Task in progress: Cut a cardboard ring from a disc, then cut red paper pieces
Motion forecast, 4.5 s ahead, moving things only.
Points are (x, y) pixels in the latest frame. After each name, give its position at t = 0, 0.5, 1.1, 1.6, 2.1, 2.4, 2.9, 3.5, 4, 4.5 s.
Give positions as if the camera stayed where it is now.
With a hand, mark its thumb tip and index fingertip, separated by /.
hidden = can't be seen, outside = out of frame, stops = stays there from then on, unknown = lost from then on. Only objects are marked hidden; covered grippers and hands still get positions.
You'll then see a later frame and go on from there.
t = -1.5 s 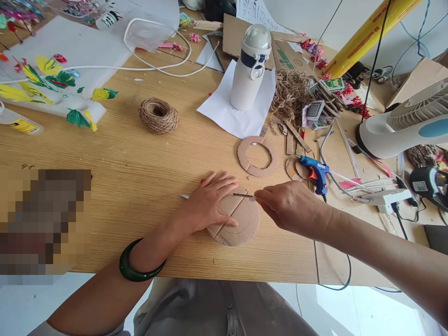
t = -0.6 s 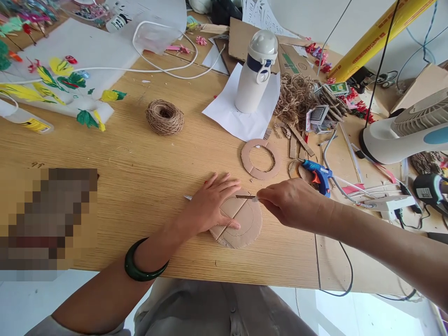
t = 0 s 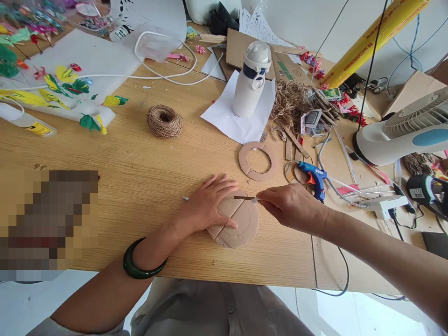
round brown cardboard disc: (234, 219) (233, 220) (234, 219) (234, 220) (233, 220) (233, 220) (233, 219) (233, 220) (233, 232) (235, 230)
craft knife with thin blade: (254, 199) (258, 200) (256, 203) (257, 203) (255, 200) (255, 198) (257, 202) (257, 200) (260, 223) (261, 216)
left hand: (239, 225)/(240, 186) (237, 221)/(240, 187) (238, 221)/(241, 187) (238, 221)/(240, 187) (238, 220)/(240, 187) (238, 221)/(241, 187) (237, 220)/(240, 187) (238, 221)/(239, 187) (229, 219)/(232, 189) (219, 211)/(231, 200)
right hand: (262, 200)/(263, 205) (267, 202)/(265, 206) (265, 203)/(264, 207) (264, 203)/(263, 206) (264, 202)/(265, 208) (262, 198)/(268, 207) (266, 203)/(265, 208) (265, 200)/(268, 208) (274, 225)/(268, 229) (273, 218)/(272, 226)

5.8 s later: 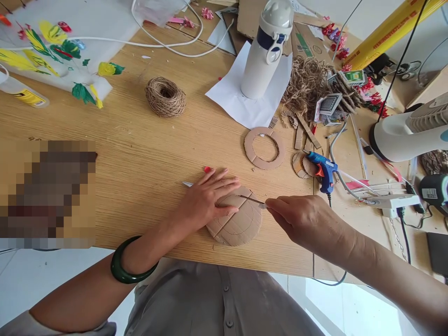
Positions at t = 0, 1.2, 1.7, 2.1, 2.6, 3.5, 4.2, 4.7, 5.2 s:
craft knife with thin blade: (262, 204) (259, 206) (259, 206) (272, 205) (269, 211) (261, 208) (258, 198) (259, 204) (269, 204)
right hand: (275, 206)/(276, 214) (269, 210)/(275, 220) (269, 211)/(273, 219) (286, 209)/(289, 222) (277, 215)/(282, 226) (276, 215)/(278, 223) (270, 198)/(270, 203) (268, 206)/(276, 215) (277, 207)/(276, 209)

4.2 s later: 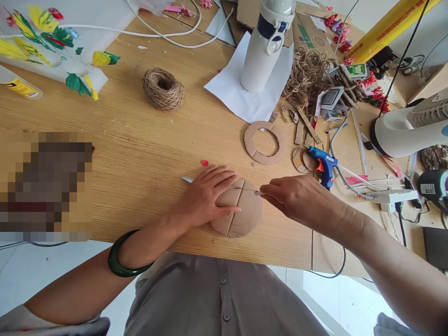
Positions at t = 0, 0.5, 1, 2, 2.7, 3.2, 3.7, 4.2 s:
craft knife with thin blade: (258, 192) (259, 198) (269, 197) (267, 198) (259, 194) (270, 197) (268, 200) (264, 200)
right hand: (269, 192)/(269, 197) (267, 200)/(275, 208) (276, 200)/(276, 203) (274, 200)/(275, 204) (264, 194)/(271, 201) (276, 198)/(284, 210) (273, 202)/(279, 212) (271, 202)/(282, 214)

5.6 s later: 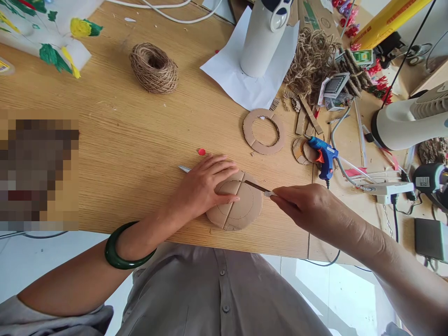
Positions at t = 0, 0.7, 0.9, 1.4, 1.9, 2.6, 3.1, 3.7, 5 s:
craft knife with thin blade: (268, 193) (267, 194) (265, 193) (264, 192) (270, 196) (268, 193) (264, 193) (257, 185) (260, 184)
left hand: (240, 197)/(241, 169) (240, 197)/(242, 169) (239, 197)/(241, 169) (239, 197)/(240, 170) (239, 197)/(240, 169) (239, 196)/(241, 170) (241, 200)/(241, 166) (237, 206)/(239, 171) (238, 205)/(238, 172)
right hand: (272, 194)/(285, 209) (271, 196)/(286, 213) (271, 196)/(284, 210) (273, 194)/(288, 210) (274, 200)/(290, 215) (273, 196)/(291, 210) (270, 195)/(281, 207) (261, 187)/(267, 190) (271, 183)/(265, 184)

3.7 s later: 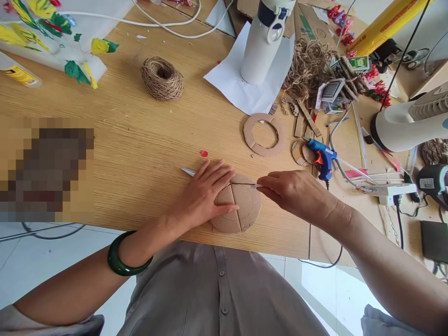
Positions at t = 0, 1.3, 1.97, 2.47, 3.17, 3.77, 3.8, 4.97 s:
craft knife with thin blade: (256, 185) (259, 183) (259, 185) (272, 187) (265, 191) stops
right hand: (260, 186)/(266, 190) (269, 181)/(264, 183) (269, 189)/(263, 183) (282, 190)/(272, 189) (277, 193)/(270, 193) (279, 194)/(273, 197) stops

